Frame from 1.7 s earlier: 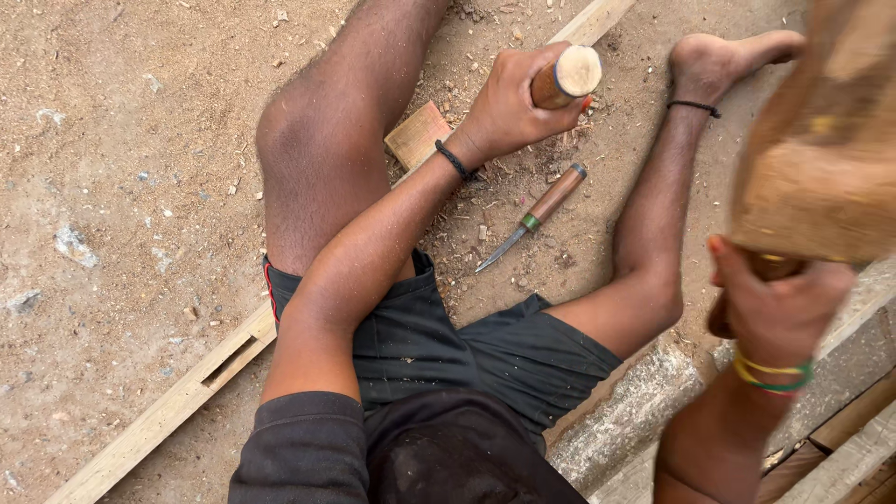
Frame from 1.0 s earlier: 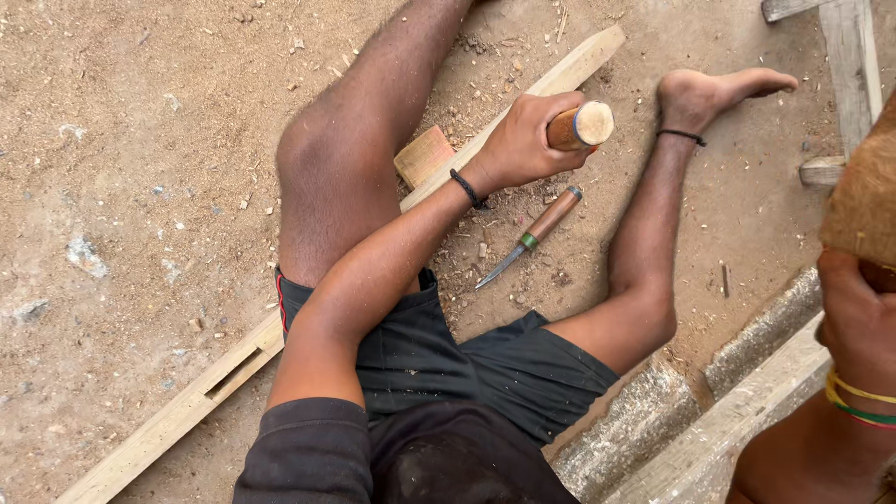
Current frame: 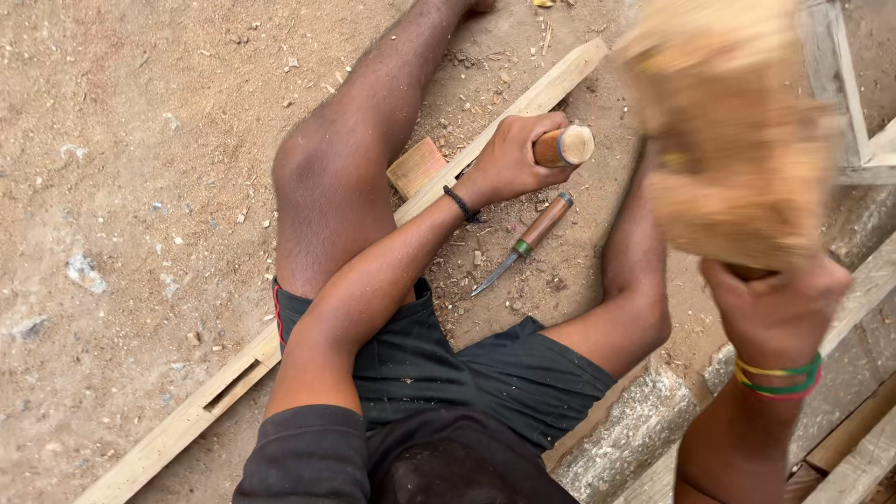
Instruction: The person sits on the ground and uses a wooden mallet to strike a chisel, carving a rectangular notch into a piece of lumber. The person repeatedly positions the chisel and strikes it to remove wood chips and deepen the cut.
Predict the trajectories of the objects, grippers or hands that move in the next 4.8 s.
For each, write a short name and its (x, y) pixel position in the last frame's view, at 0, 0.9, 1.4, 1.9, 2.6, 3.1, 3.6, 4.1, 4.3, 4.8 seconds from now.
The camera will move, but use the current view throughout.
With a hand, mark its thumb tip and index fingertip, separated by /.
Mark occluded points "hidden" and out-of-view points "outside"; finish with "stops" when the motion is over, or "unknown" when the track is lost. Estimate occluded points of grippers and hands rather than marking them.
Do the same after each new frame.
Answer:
wooden mallet: (735, 161) (751, 167) (813, 233) (689, 193) (629, 270) (628, 262) (493, 241) (511, 239) stops
wide chisel with blue-ringed wooden handle: (549, 150) (556, 142) (555, 152) (555, 150) (548, 195) (615, 66) (626, 229) (586, 182) (574, 174) (575, 175)
left hand: (577, 167)/(568, 142) (580, 170)/(571, 142) (577, 190)/(577, 156) (583, 186)/(578, 163) (562, 212)/(560, 192) (654, 84)/(657, 30) (671, 247)/(681, 214) (634, 190)/(628, 164) (627, 184)/(616, 155) (633, 174)/(614, 156)
right hand: (717, 244)/(762, 229) (705, 256)/(751, 239) (699, 276)/(735, 270) (657, 274)/(683, 256) (589, 323)/(599, 325) (581, 311)/(588, 318) (519, 264)/(547, 245) (607, 183)/(563, 162) (557, 181)/(554, 162) (547, 176)/(543, 167)

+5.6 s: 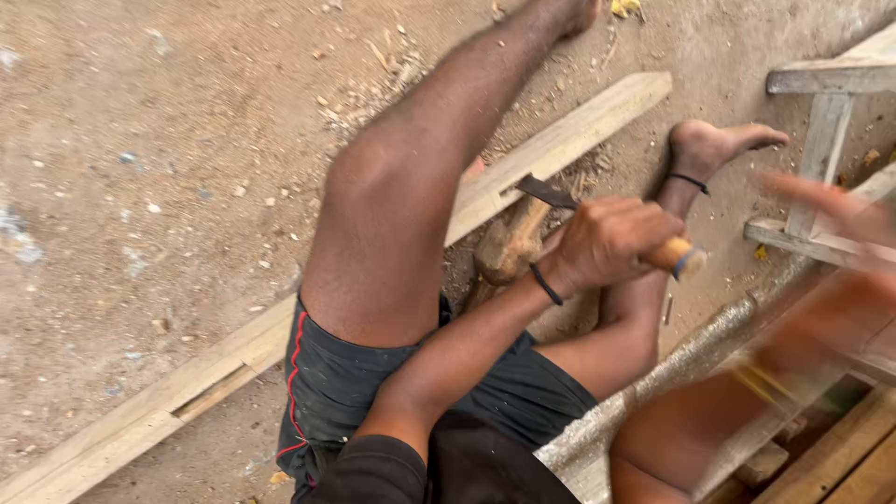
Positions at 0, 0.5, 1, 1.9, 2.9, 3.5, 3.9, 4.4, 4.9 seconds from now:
wide chisel with blue-ringed wooden handle: (623, 231) (607, 222) (627, 233) (614, 235) (629, 215) (624, 205) (614, 193) (624, 200) (616, 226)
left hand: (681, 253)/(669, 234) (659, 237)/(658, 219) (682, 254)/(673, 240) (669, 244)/(651, 233) (693, 250)/(693, 242) (691, 228)/(678, 225) (680, 212)/(669, 203) (681, 210)/(669, 179) (675, 229)/(666, 211)
right hand: (637, 186)/(627, 176) (676, 207)/(648, 191) (708, 217)/(683, 214) (683, 237)/(665, 237) (775, 254)/(714, 280) (758, 219)/(701, 259) (739, 170)/(680, 223) (690, 148)/(671, 187) (764, 160)/(673, 169)

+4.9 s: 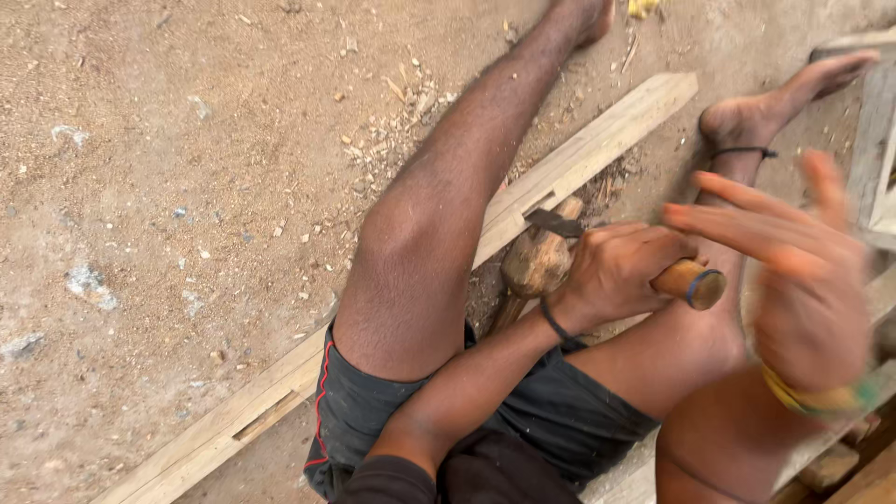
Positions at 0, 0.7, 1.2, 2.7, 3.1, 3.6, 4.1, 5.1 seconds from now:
wide chisel with blue-ringed wooden handle: (637, 260) (639, 245) (640, 245) (633, 263) (626, 250) (623, 247) (617, 242) (592, 237)
left hand: (700, 262)/(689, 247) (692, 263)/(685, 235) (682, 261)/(671, 246) (695, 272)/(693, 248) (692, 262)/(677, 244) (668, 264)/(669, 231) (661, 256)/(659, 231) (650, 243)/(639, 224)
right hand: (793, 263)/(695, 228) (715, 264)/(646, 236) (742, 249)/(691, 206) (736, 300)/(665, 218) (691, 251)/(634, 216) (728, 278)/(636, 223) (701, 263)/(630, 214) (617, 233)/(587, 205)

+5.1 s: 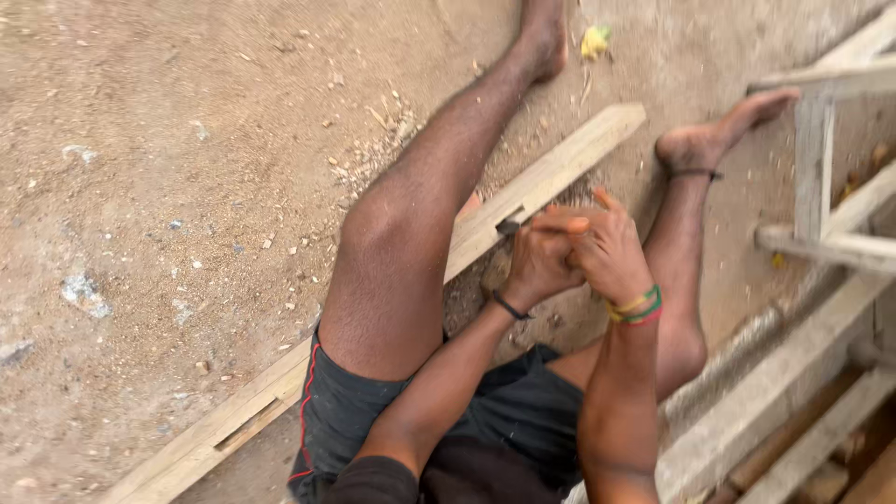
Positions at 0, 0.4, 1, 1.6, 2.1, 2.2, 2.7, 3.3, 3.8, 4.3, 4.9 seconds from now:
wide chisel with blue-ringed wooden handle: (549, 245) (594, 257) (581, 238) (578, 223) (570, 231) (577, 225) (575, 231) (584, 222) (587, 221) (561, 232) (538, 223)
left hand: (605, 253)/(592, 236) (634, 280)/(624, 265) (648, 249)/(627, 242) (640, 233)/(627, 207) (628, 230)/(611, 211) (630, 233)/(617, 214) (628, 245)/(617, 225) (640, 230)/(624, 205) (633, 234)/(625, 211) (615, 239)/(598, 221) (587, 212)/(576, 209)
right hand: (561, 229)/(539, 215) (681, 320)/(608, 263) (675, 255)/(635, 257) (600, 190)/(608, 213) (615, 186)/(558, 186) (603, 177)/(574, 183) (589, 194)/(568, 198) (729, 189)/(659, 167) (563, 170)/(541, 168) (598, 219)/(568, 201) (551, 183)/(558, 184)

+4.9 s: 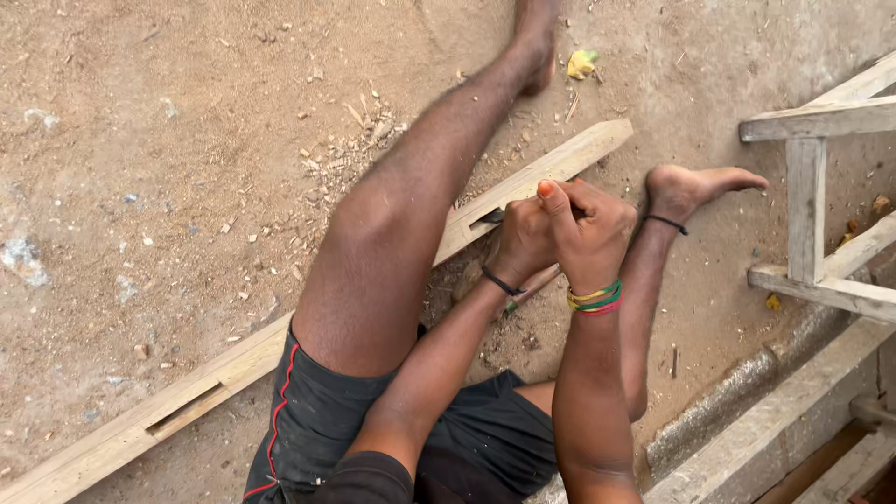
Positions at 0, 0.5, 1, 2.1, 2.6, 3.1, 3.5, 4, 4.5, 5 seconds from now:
wide chisel with blue-ringed wooden handle: (529, 227) (588, 229) (582, 229) (584, 239) (580, 241) (560, 234) (540, 221) (591, 255) (591, 249) (576, 217)
left hand: (580, 224)/(569, 221) (644, 252)/(622, 245) (643, 258)/(631, 246) (647, 247)/(621, 235) (631, 247)/(617, 226) (615, 251)/(603, 232) (599, 240)/(585, 217) (656, 304)/(643, 282) (655, 277)/(644, 273) (634, 244)/(627, 214)
right hand: (546, 184)/(554, 188) (620, 204)/(620, 213) (628, 206)/(617, 233) (734, 210)/(690, 165) (602, 194)/(571, 185) (566, 201)/(551, 195) (532, 183)/(529, 191) (659, 304)/(620, 258) (666, 285)/(637, 289) (582, 192)/(601, 203)

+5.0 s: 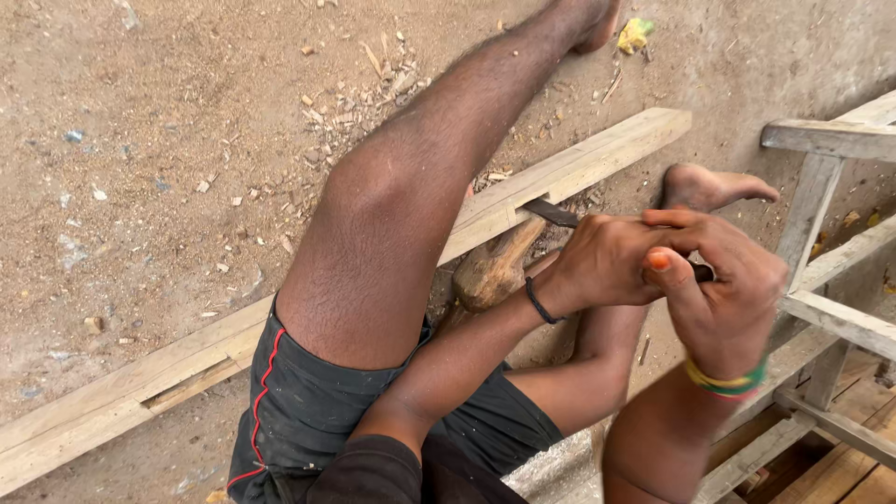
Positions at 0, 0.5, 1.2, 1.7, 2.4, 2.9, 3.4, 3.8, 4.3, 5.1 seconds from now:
wide chisel with blue-ringed wooden handle: (627, 246) (641, 252) (623, 271) (616, 243) (619, 265) (614, 265) (686, 368) (627, 323) (572, 278) (558, 280)
narrow chisel with green-banded brown handle: (539, 266) (539, 266) (539, 266) (539, 266) (539, 266) (539, 266) (539, 266) (539, 266) (539, 266) (637, 359)
left hand: (677, 278)/(677, 245) (693, 282)/(688, 255) (675, 300)/(665, 276) (673, 269)/(665, 242) (659, 290)/(660, 265) (648, 283)/(647, 265) (710, 391)/(707, 352) (666, 363)/(658, 314) (677, 416)/(684, 374) (679, 397)/(695, 340)
right hand: (665, 242)/(669, 244) (717, 259)/(688, 219) (815, 340)/(708, 251) (677, 213)/(621, 194) (708, 272)/(644, 237) (682, 264)/(633, 231) (621, 336)/(633, 323) (563, 316)/(554, 289) (559, 296)/(559, 301) (577, 343)/(577, 316)

